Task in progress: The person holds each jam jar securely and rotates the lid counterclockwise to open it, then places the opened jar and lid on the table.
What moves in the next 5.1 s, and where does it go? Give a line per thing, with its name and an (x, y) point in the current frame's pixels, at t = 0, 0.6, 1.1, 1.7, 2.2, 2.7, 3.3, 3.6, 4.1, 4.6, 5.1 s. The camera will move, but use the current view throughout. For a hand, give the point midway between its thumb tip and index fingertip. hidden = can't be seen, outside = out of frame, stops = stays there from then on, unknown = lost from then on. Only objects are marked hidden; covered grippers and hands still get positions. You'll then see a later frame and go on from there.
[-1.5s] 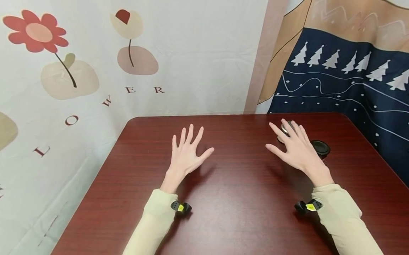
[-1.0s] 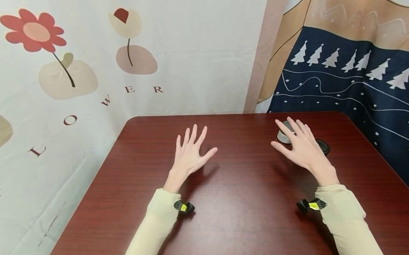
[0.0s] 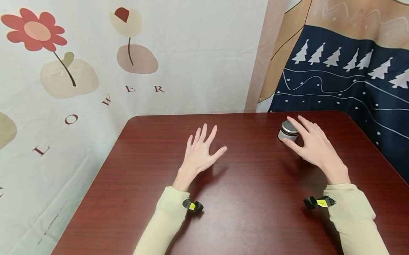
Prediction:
right hand: (281, 129) (288, 130) (294, 134) (300, 135) (300, 138) (300, 142) (300, 145) (300, 145) (301, 145) (298, 145) (296, 145)

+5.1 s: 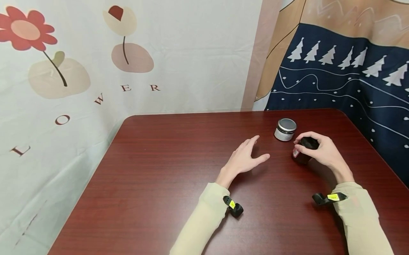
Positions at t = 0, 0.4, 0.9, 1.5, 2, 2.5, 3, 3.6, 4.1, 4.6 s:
glass jar of dark red jam: (304, 152) (302, 152) (298, 151) (293, 152) (292, 151) (290, 151) (288, 150) (283, 148) (282, 148) (279, 149)
black jar lid with white inside: (309, 143) (307, 143) (305, 142) (300, 142) (296, 142) (294, 143) (291, 143) (287, 140) (286, 141) (281, 142)
left hand: (259, 145) (268, 149) (275, 152) (288, 152) (290, 150) (291, 151) (288, 150) (283, 146) (284, 146) (281, 148)
right hand: (292, 143) (290, 144) (287, 143) (282, 142) (278, 143) (275, 145) (272, 144) (269, 138) (268, 139) (263, 141)

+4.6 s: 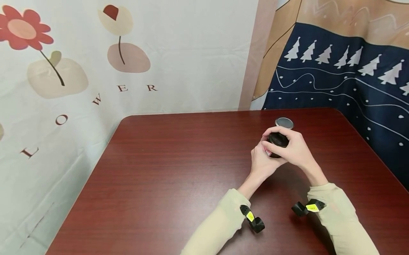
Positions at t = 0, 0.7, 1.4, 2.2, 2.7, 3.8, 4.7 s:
glass jar of dark red jam: (275, 147) (265, 146) (250, 146) (234, 149) (235, 150) (238, 155) (235, 149)
black jar lid with white inside: (278, 140) (267, 139) (251, 139) (235, 142) (235, 144) (239, 150) (236, 143)
left hand: (278, 146) (267, 147) (252, 145) (237, 148) (238, 153) (242, 161) (237, 153)
right hand: (260, 140) (249, 140) (234, 140) (219, 145) (218, 147) (221, 155) (224, 145)

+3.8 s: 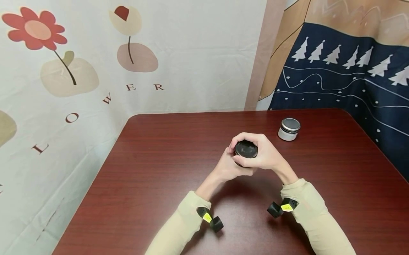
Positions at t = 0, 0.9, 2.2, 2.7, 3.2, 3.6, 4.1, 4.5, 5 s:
glass jar of dark red jam: (244, 155) (241, 149) (241, 151) (240, 151) (235, 144) (235, 144) (238, 146) (240, 148) (241, 152)
black jar lid with white inside: (246, 149) (243, 142) (243, 144) (242, 143) (238, 137) (237, 138) (240, 140) (243, 142) (243, 145)
left hand: (248, 160) (243, 153) (246, 157) (246, 160) (237, 147) (234, 148) (237, 150) (242, 153) (245, 160)
right hand: (228, 154) (231, 144) (233, 146) (233, 146) (234, 140) (231, 139) (233, 141) (234, 144) (235, 147)

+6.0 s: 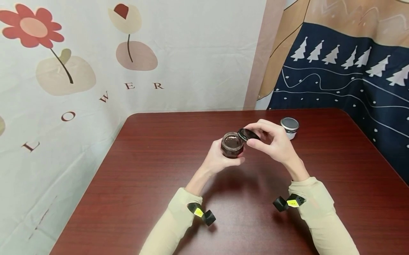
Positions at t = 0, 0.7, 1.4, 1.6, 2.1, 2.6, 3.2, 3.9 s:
glass jar of dark red jam: (233, 145) (225, 143) (220, 139) (218, 138) (217, 136) (213, 135) stops
black jar lid with white inside: (249, 136) (246, 135) (246, 134) (246, 134) (245, 133) (245, 134) (241, 136) (240, 140)
left hand: (238, 151) (229, 148) (224, 144) (222, 142) (221, 140) (217, 139) (215, 138) (214, 137)

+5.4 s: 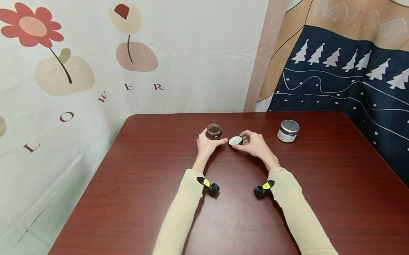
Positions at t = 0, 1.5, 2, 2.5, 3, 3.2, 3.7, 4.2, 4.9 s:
left hand: (216, 135) (216, 129) (215, 128) (213, 127) (211, 125) (211, 124) (209, 122) (209, 121) (218, 124)
right hand: (231, 142) (230, 136) (231, 136) (232, 136) (234, 135) (235, 134) (236, 131) (237, 130) (243, 129)

